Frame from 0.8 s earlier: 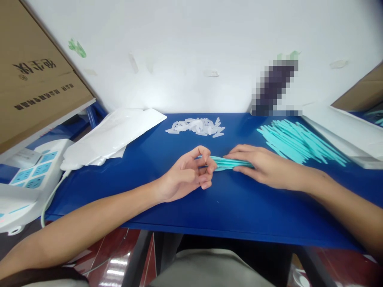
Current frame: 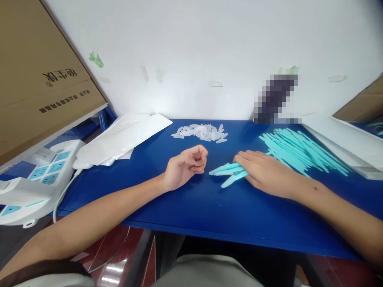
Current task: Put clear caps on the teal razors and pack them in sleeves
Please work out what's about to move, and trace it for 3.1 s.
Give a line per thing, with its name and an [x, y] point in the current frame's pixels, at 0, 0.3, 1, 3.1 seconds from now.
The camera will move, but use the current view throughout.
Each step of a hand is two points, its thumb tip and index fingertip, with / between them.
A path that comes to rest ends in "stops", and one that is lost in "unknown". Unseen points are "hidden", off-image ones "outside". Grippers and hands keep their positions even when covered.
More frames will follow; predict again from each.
bunch of capped teal razors: [241, 170] [238, 172] hidden [243, 159]
white packaging sleeve: [126, 138] [126, 138] [127, 138] [117, 88]
left hand: [197, 164]/[201, 161] [193, 154]/[194, 155] [154, 124]/[157, 123] [113, 80]/[149, 90]

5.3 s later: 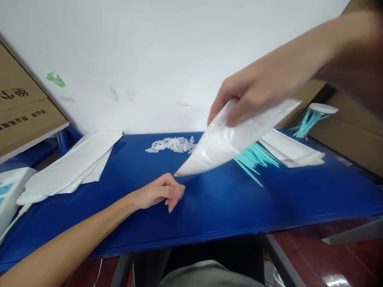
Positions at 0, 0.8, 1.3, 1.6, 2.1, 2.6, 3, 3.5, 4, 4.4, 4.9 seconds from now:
white packaging sleeve: [233, 137] hidden hidden [276, 141] stops
white packaging sleeve: [75, 162] [75, 162] [75, 162] [73, 166] [79, 162] [100, 167] stops
bunch of teal razors: hidden hidden hidden [246, 160] [230, 162] [189, 175] [187, 176] [189, 176] [192, 177] [192, 178] [198, 178]
left hand: [183, 194]/[172, 215] [162, 154]/[163, 163] [105, 136]/[102, 129] [118, 148]/[109, 141] [117, 135]/[111, 127] [171, 167]/[171, 169] [170, 169]/[174, 163] [183, 207]/[192, 174] [176, 196]/[185, 172] [174, 192]/[184, 171] [174, 194]/[184, 170]

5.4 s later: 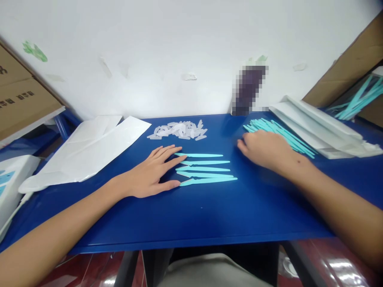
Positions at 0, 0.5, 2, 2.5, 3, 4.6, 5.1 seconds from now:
bunch of teal razors: hidden [255, 140] [209, 159] [205, 159] [205, 158] hidden hidden
left hand: [179, 184]/[188, 158] [179, 184]/[188, 156] [185, 192]/[198, 176] [183, 182]/[195, 171] [184, 181]/[193, 164] unknown
right hand: [241, 139]/[250, 147] [233, 141]/[237, 143] [203, 156]/[197, 151] [206, 164]/[197, 159] [206, 164]/[197, 158] [238, 137]/[239, 139] [248, 138]/[254, 145]

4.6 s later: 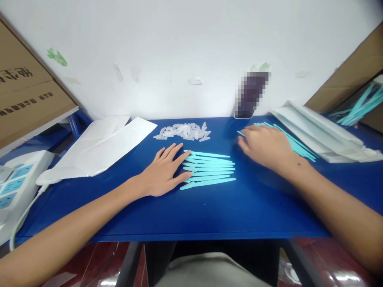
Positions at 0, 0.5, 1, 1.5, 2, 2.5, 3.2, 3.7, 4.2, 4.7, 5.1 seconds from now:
pair of teal razors: [254, 141] [254, 141] [239, 143] [233, 144] [216, 151] [214, 155] [212, 156] hidden hidden hidden hidden
right hand: [240, 138]/[242, 141] [250, 140]/[256, 147] [236, 146]/[233, 151] [237, 145]/[226, 143] [222, 149]/[212, 152] [216, 164]/[207, 160] [214, 168]/[204, 166] [212, 171]/[200, 158] [209, 192]/[196, 157] [209, 197]/[194, 160] [209, 186]/[196, 161]

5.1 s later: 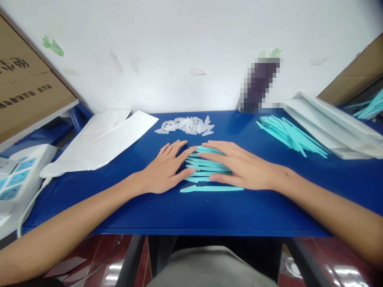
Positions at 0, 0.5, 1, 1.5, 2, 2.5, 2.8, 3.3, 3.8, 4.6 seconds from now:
teal razor: hidden hidden hidden hidden hidden hidden [214, 150] [215, 150] [215, 151] [222, 144]
left hand: [194, 171]/[198, 148] [191, 166]/[197, 149] [193, 168]/[197, 149] [193, 169]/[197, 149] [193, 170]/[197, 149] [185, 158]/[192, 145] [172, 147]/[176, 145] [175, 153]/[172, 141] [177, 163]/[175, 147] [159, 135]/[161, 131]
right hand: [211, 182]/[198, 156] [213, 168]/[200, 154] [213, 174]/[200, 163] [212, 168]/[206, 157] [212, 166]/[205, 151] [213, 164]/[206, 154] [223, 155]/[209, 153] [223, 153]/[211, 152] [222, 151]/[209, 152] [227, 144]/[214, 142]

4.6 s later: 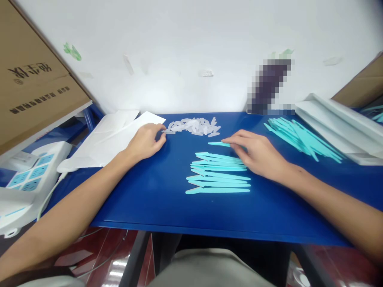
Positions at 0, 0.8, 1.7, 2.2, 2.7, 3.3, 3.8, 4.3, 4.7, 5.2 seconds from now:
teal razor: [229, 145] [229, 144] [225, 142] [225, 140] [222, 143] [223, 146] [223, 147] [229, 140] [236, 142] [224, 144]
clear plastic cap: [168, 132] [183, 151] [192, 141] [203, 140] [204, 142] [209, 148] [208, 148] [215, 142] [213, 145] [211, 148]
left hand: [166, 135]/[168, 131] [183, 152]/[182, 152] [190, 143]/[191, 142] [200, 142]/[202, 143] [202, 144]/[205, 143] [195, 137]/[195, 147] [196, 137]/[198, 139] [194, 139]/[198, 134] [194, 140]/[196, 139] [194, 140]/[195, 138]
right hand: [233, 145]/[221, 143] [232, 146]/[220, 143] [223, 141]/[217, 140] [225, 140]/[220, 139] [219, 143]/[214, 143] [226, 146]/[217, 144] [225, 147]/[213, 145] [231, 140]/[224, 143] [216, 148]/[237, 152] [220, 142]/[220, 136]

